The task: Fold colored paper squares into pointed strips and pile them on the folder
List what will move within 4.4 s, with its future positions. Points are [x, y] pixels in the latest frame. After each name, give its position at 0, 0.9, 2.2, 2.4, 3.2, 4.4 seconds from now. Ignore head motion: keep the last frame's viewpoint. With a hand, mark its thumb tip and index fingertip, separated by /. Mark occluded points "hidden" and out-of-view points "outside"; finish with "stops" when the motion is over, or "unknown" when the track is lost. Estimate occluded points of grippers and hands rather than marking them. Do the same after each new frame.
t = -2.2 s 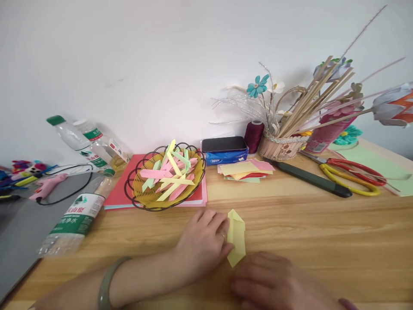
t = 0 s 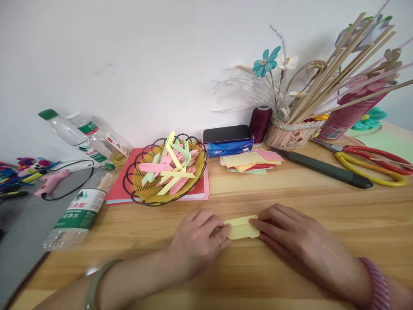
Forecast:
left hand: [231, 234]/[230, 228] [225, 229]/[226, 234] [224, 227]/[223, 231] [223, 228]/[222, 232] [225, 234]/[232, 229] [215, 230]/[226, 224]
right hand: [261, 233]/[253, 230] [261, 229]/[257, 231] [261, 222]/[263, 232] [261, 222]/[255, 219] [259, 242]/[236, 226] [262, 241]/[237, 227]

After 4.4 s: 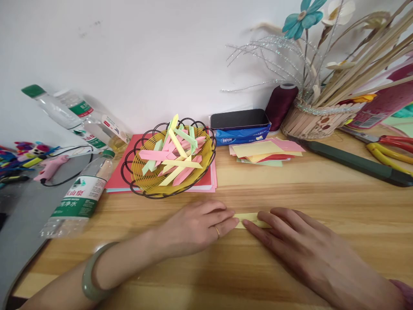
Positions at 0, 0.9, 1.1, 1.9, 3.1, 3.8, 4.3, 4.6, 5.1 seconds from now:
left hand: [224, 228]/[236, 221] [230, 234]/[240, 227] [230, 241]/[240, 227] [227, 245]/[239, 229] [226, 244]/[235, 228] [229, 240]/[236, 233] [239, 231]/[238, 232] [234, 218]/[235, 226] [232, 215]/[230, 222]
right hand: [278, 242]/[248, 224] [281, 234]/[260, 220] [273, 223]/[273, 229] [269, 215]/[271, 225] [272, 265]/[252, 226] [291, 251]/[277, 213] [278, 233]/[267, 233] [266, 218]/[266, 226] [261, 208]/[265, 215]

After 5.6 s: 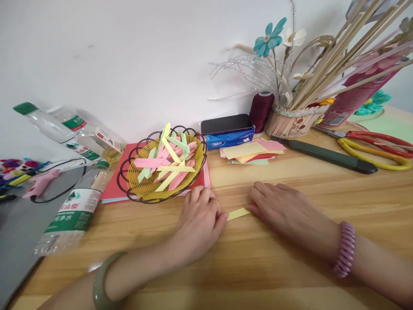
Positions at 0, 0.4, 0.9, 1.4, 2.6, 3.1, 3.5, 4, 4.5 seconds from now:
yellow paper folded into a pointed strip: [237, 214] [241, 214] [242, 217] [242, 222] [250, 220] [256, 211] [267, 154] [178, 156] [178, 156]
left hand: [224, 212]/[219, 218] [223, 212]/[225, 215] [230, 219]/[226, 219] [233, 220]/[235, 226] [243, 222]/[248, 217] [236, 218]/[235, 224] [226, 208]/[224, 214] [229, 214]/[226, 219] [229, 220]/[230, 224]
right hand: [248, 205]/[256, 207] [254, 205]/[256, 211] [253, 219]/[251, 215] [252, 218]/[255, 236] [264, 220]/[261, 233] [274, 208]/[265, 212] [293, 153]/[289, 158] [233, 148]/[225, 141] [255, 161]/[248, 159]

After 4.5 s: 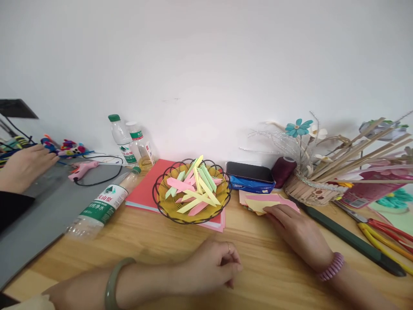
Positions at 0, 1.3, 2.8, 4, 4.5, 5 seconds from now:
yellow paper sheet: [263, 206] [281, 244] [288, 258] [286, 257] [286, 257] [293, 255]
left hand: [237, 269]/[237, 274] [266, 248]/[269, 253] [266, 250]/[272, 260] [268, 247]/[272, 258] [280, 258]/[288, 258] [278, 272]/[284, 262]
right hand: [271, 216]/[264, 212] [306, 255]/[304, 264] [308, 261]/[301, 238] [307, 254]/[296, 239] [312, 253]/[300, 240] outside/[284, 261]

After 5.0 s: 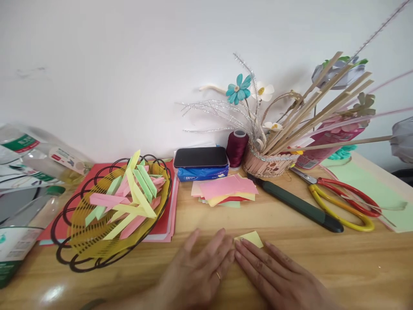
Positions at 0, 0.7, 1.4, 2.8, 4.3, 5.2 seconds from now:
yellow paper sheet: [244, 242] [233, 247] [243, 240] [236, 276] [226, 238] [226, 237]
left hand: [226, 270]/[235, 253] [214, 290]/[216, 261] [206, 280]/[210, 264] [230, 257]/[224, 261] [206, 287]/[210, 267] [209, 285]/[216, 263]
right hand: [250, 306]/[233, 256] [273, 295]/[254, 251] [279, 300]/[264, 248] [282, 309]/[246, 287] [227, 260]/[229, 270] [226, 254]/[230, 264]

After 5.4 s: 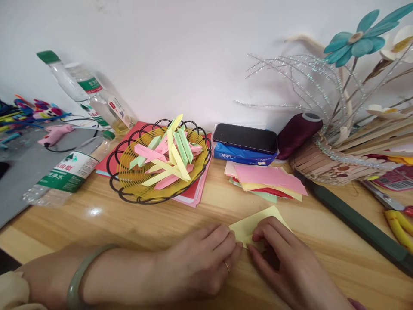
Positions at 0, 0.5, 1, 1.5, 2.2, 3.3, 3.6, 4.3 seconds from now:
yellow paper sheet: [256, 227] [260, 229] [248, 245] [249, 276] [262, 279] stops
left hand: [228, 261]/[238, 246] [230, 257]/[236, 244] [228, 248]/[237, 234] [230, 248]/[243, 241] [233, 249]/[248, 239] stops
right hand: [254, 243]/[255, 249] [285, 277]/[254, 259] [250, 304]/[229, 273] [262, 248]/[262, 243] [268, 253]/[254, 244] [271, 264]/[250, 242] [272, 262]/[250, 243] [270, 246]/[244, 226]

